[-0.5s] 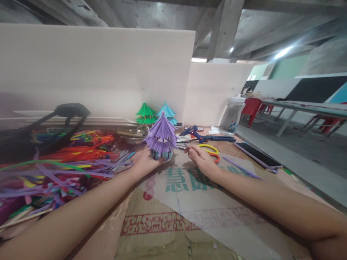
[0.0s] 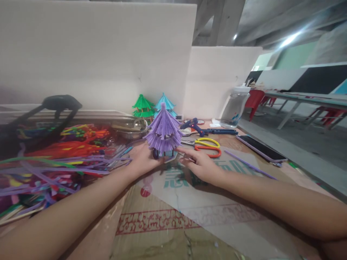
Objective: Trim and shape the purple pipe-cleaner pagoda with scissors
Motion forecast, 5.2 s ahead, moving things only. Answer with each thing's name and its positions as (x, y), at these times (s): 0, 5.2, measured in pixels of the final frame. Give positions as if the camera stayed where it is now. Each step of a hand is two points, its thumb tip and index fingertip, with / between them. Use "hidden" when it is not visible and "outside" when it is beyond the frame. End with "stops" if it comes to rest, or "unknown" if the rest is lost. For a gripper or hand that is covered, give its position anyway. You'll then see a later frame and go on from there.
left hand: (166, 156)/(161, 152) (163, 150)/(156, 133)

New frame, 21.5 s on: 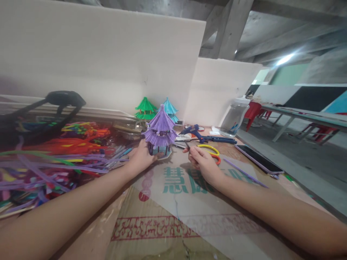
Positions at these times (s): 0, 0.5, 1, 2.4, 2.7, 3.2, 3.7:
purple pipe-cleaner pagoda: (160, 132) (165, 135) (167, 136) (163, 133) (165, 133) (167, 136) (167, 135)

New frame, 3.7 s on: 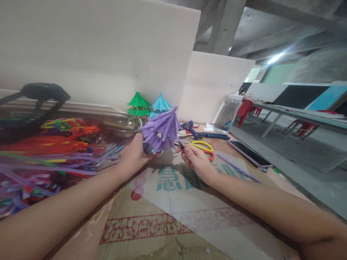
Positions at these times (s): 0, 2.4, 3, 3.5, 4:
purple pipe-cleaner pagoda: (161, 132) (154, 128) (154, 128) (157, 130) (161, 131)

